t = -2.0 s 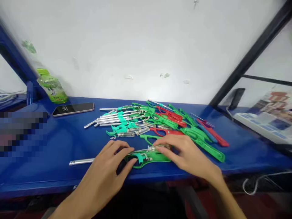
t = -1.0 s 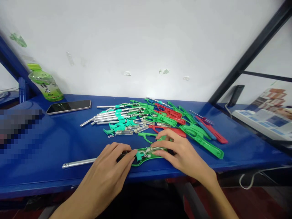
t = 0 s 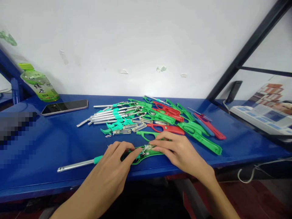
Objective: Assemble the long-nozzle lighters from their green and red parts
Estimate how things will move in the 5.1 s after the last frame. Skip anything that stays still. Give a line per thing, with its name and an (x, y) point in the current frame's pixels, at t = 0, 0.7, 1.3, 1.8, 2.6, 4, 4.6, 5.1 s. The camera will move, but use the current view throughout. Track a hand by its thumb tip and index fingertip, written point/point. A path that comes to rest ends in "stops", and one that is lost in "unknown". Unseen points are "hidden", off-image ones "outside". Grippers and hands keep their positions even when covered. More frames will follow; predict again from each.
green lighter body with long metal nozzle: (137, 156) (138, 156) (137, 155) (137, 153) (138, 153) (134, 155) (130, 161) (130, 161)
green lighter cover shell: (151, 136) (151, 136) (151, 136) (151, 136) (159, 137) (170, 132) (146, 152) (151, 150)
left hand: (122, 158)/(142, 150) (121, 160)/(144, 151) (121, 157)/(145, 151) (121, 158)/(144, 150) (118, 161)/(143, 149) (120, 154)/(134, 142) (105, 150)/(107, 171) (117, 156)/(127, 149)
right hand: (155, 148)/(148, 145) (154, 150)/(145, 145) (156, 147)/(152, 149) (166, 133)/(163, 137) (167, 140)/(166, 135) (176, 132)/(175, 134) (163, 145)/(155, 147) (161, 146)/(153, 142)

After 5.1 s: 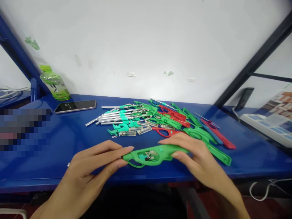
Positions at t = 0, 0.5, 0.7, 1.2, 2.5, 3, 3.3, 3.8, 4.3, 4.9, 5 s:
green lighter body with long metal nozzle: (136, 163) (134, 159) (134, 160) (133, 160) (133, 160) (134, 156) (134, 158) (134, 154) (134, 157) (134, 155) (133, 154)
green lighter cover shell: (157, 154) (149, 155) stops
left hand: (125, 157)/(134, 151) (122, 154)/(129, 151) (121, 156)/(127, 153) (121, 156)/(126, 152) (120, 155)/(126, 154) (122, 152)/(127, 148) (122, 153)/(127, 149) (119, 151)/(126, 149) (121, 152)/(127, 149) (121, 153)/(127, 143) (122, 153)/(128, 139)
right hand: (168, 150)/(159, 145) (156, 158)/(153, 147) (155, 159)/(152, 148) (154, 160)/(150, 148) (154, 161)/(150, 151) (155, 163)/(153, 149) (154, 161)/(150, 150) (156, 160)/(152, 150) (155, 161)/(151, 150) (157, 159)/(152, 150) (158, 159)/(153, 149)

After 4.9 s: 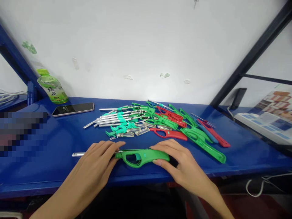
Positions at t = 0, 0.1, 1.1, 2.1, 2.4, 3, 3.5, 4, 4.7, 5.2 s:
green lighter body with long metal nozzle: (131, 156) (131, 155) (134, 156) (132, 157) (132, 156) (132, 157) (131, 156) (129, 161) (132, 160) (137, 163)
green lighter cover shell: (145, 156) (146, 156) (177, 126) (145, 155) (145, 154) (145, 154) (145, 155) (144, 159) (148, 158) (154, 162)
left hand: (119, 155)/(125, 145) (120, 154)/(126, 141) (122, 156)/(126, 149) (120, 156)/(125, 149) (120, 154)/(125, 148) (119, 154)/(127, 150) (107, 157)/(111, 150) (110, 161)/(113, 146) (122, 163)/(126, 152) (114, 165)/(128, 156)
right hand: (154, 159)/(150, 150) (155, 159)/(150, 150) (178, 137)/(172, 133) (153, 161)/(150, 150) (153, 160)/(150, 149) (155, 156)/(150, 147) (155, 156)/(151, 150) (154, 159)/(149, 150) (157, 163)/(152, 152) (163, 163)/(156, 156)

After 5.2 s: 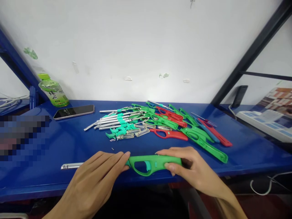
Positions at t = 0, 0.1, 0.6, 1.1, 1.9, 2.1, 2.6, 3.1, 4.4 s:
green lighter body with long metal nozzle: (137, 165) (139, 166) (140, 163) (137, 163) (137, 165) (134, 164) (135, 160) (112, 159) (112, 159)
small purple and red screwdriver: (206, 122) (206, 122) (206, 122) (206, 122) (206, 122) (206, 122) (206, 122) (206, 122) (252, 105)
tiny metal screw: (113, 148) (113, 148) (113, 148) (113, 148) (113, 148) (113, 148) (115, 147) hidden (157, 139)
left hand: (114, 167)/(128, 158) (117, 167)/(130, 160) (121, 168)/(131, 159) (128, 167)/(133, 148) (127, 166)/(134, 157) (110, 153)/(116, 144) (115, 144)/(114, 148) unknown
right hand: (163, 164)/(156, 157) (163, 164)/(156, 158) (163, 168)/(160, 156) (162, 163)/(160, 152) (158, 166)/(152, 162) (160, 161)/(152, 158) (159, 154)/(153, 152) (194, 135)/(189, 135) (289, 79)/(282, 72)

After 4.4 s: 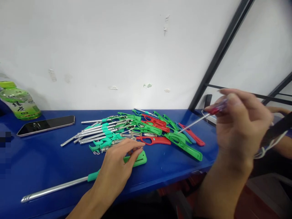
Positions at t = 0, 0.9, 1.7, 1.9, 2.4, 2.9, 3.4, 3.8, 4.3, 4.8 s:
green lighter body with long metal nozzle: (97, 175) (97, 175) (97, 175) (97, 175) (102, 170) stops
small purple and red screwdriver: (210, 113) (159, 129) (156, 130) (155, 129) (151, 136) (149, 140) (149, 131) (148, 135) (149, 134) (149, 140)
left hand: (140, 147)/(146, 147) (142, 150)/(148, 149) (142, 150)/(145, 148) (141, 150)/(146, 147) (140, 152)/(148, 148) (143, 152)/(147, 153) (143, 156)/(148, 150) (143, 156)/(148, 151) (142, 153)/(148, 153) (140, 152)/(147, 155)
right hand: (225, 95)/(221, 90) (162, 119)/(156, 110) (155, 123)/(151, 115) (154, 124)/(148, 114) (148, 138)/(140, 133) (145, 142)/(137, 138) (144, 135)/(137, 127) (149, 132)/(139, 132) (149, 135)/(145, 136) (149, 143)/(141, 133)

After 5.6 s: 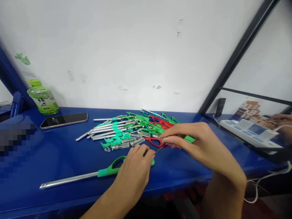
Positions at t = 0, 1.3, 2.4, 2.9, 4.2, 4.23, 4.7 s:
green lighter body with long metal nozzle: (112, 170) (110, 171) (114, 168) (115, 168) (140, 153) (146, 152) (221, 121)
small purple and red screwdriver: (164, 144) (159, 142) (157, 142) (157, 146) hidden hidden hidden
left hand: (150, 156)/(155, 158) (150, 157)/(154, 158) (146, 155)/(153, 160) (150, 156)/(155, 158) (138, 157)/(158, 146) (139, 158)/(159, 148) (136, 148)/(145, 137)
right hand: (163, 139)/(159, 142) (160, 136)/(155, 138) (158, 136)/(152, 137) (155, 141)/(162, 142) (148, 155)/(154, 159) (148, 154)/(154, 159) (231, 127)/(232, 136)

